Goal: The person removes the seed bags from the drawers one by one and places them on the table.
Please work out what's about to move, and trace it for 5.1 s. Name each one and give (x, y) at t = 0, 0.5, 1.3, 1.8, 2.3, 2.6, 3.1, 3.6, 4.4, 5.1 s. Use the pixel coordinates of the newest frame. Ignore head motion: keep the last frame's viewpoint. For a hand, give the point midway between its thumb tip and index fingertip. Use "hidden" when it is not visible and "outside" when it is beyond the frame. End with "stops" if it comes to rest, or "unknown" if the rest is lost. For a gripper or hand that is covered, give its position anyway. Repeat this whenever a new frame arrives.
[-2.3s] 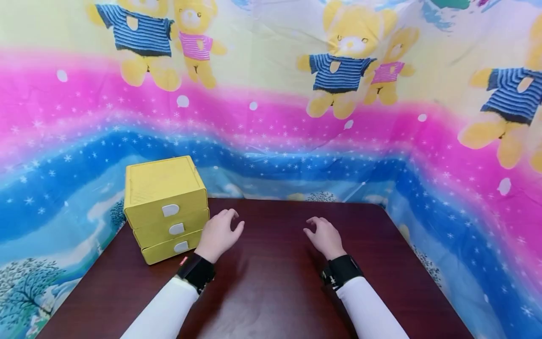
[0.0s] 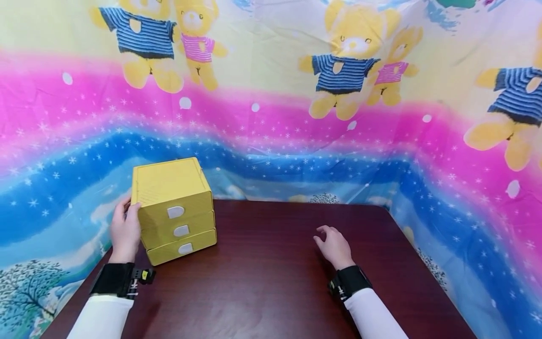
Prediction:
yellow three-drawer cabinet: (173, 207) (191, 206) (227, 205) (247, 205) (259, 204) (265, 203) (270, 201) (268, 200) (254, 177) (254, 177)
yellow top drawer with white handle: (175, 212) (193, 212) (227, 211) (246, 211) (258, 211) (264, 211) (269, 209) stops
left hand: (131, 199) (151, 196) (191, 192) (214, 190) (228, 189) (234, 189) (240, 188) (242, 187) (237, 196) (239, 196)
right hand: (317, 235) (317, 236) (318, 237) (315, 234) (316, 223) (316, 218) (308, 207) (303, 208) (299, 212) (273, 210)

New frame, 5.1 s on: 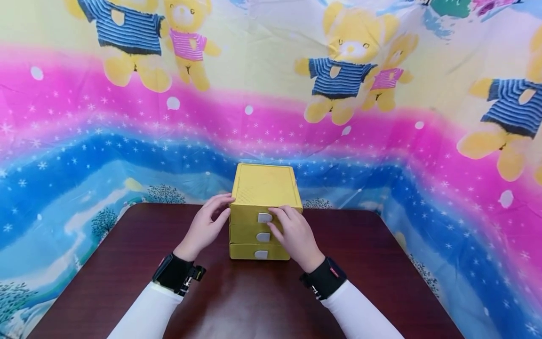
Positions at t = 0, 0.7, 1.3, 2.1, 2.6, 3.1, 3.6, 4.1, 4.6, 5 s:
yellow top drawer with white handle: (264, 218) (264, 217) (264, 220) (266, 230) (266, 236) (267, 241) (267, 246) stops
right hand: (268, 218) (266, 219) (267, 225) (269, 241) (269, 252) (271, 261) (271, 266) (274, 268) (283, 241) (271, 244)

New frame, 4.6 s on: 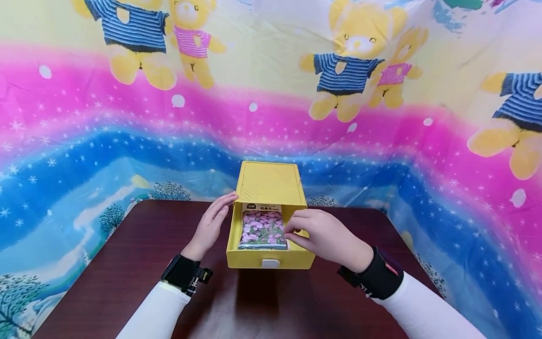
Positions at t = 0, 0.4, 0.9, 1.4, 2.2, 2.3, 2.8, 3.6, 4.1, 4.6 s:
seed bag with pink flowers: (263, 227) (263, 227) (264, 224) (264, 226) (267, 226) (267, 225) (267, 217) (286, 208) (301, 197) (325, 181)
right hand: (287, 240) (274, 242) (266, 248) (268, 248) (270, 243) (269, 240) (275, 228) (295, 202) (319, 182) (350, 162)

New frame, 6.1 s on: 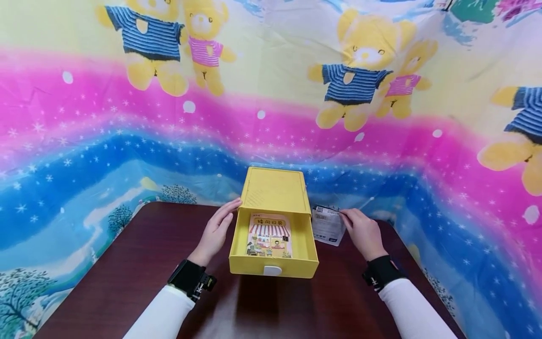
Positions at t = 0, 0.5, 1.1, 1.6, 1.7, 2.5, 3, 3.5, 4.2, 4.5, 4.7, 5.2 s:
seed bag with pink flowers: (328, 226) (321, 230) (323, 235) (321, 241) (320, 242) (317, 244) (317, 246) (316, 246) (320, 254) stops
right hand: (340, 215) (332, 224) (330, 239) (324, 253) (323, 255) (322, 263) (321, 265) (322, 267) (320, 246) (316, 224) (303, 225) (284, 249)

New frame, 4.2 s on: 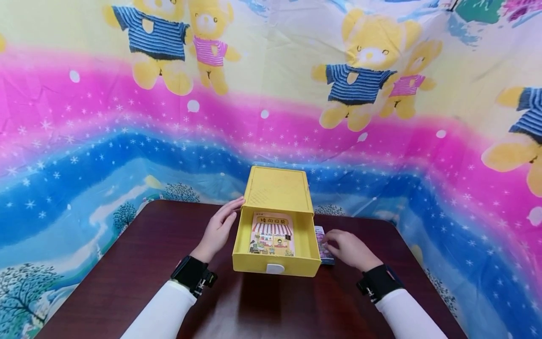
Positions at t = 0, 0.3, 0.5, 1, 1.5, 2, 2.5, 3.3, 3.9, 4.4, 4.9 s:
seed bag with striped shop illustration: (272, 234) (272, 234) (272, 234) (272, 234) (266, 234) (267, 233) (268, 233) (273, 219) (286, 207) (307, 191) (327, 185)
right hand: (323, 246) (318, 224) (306, 224) (286, 248) (277, 257) (275, 256) (280, 249) (290, 226) (309, 205) (334, 192) (354, 187)

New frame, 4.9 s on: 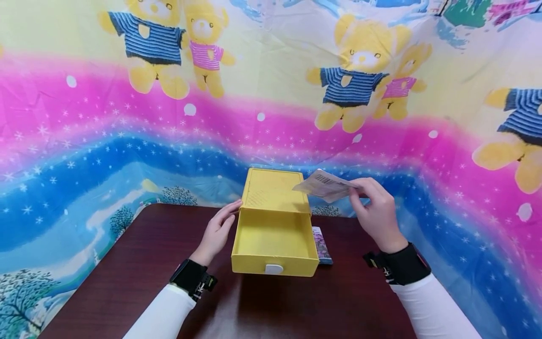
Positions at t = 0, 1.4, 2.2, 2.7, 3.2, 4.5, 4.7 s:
seed bag with striped shop illustration: (324, 186) (339, 221) (338, 232) (339, 239) (339, 244) (335, 245) (335, 245)
right hand: (349, 187) (357, 224) (356, 240) (357, 253) (356, 261) (330, 238) (326, 234)

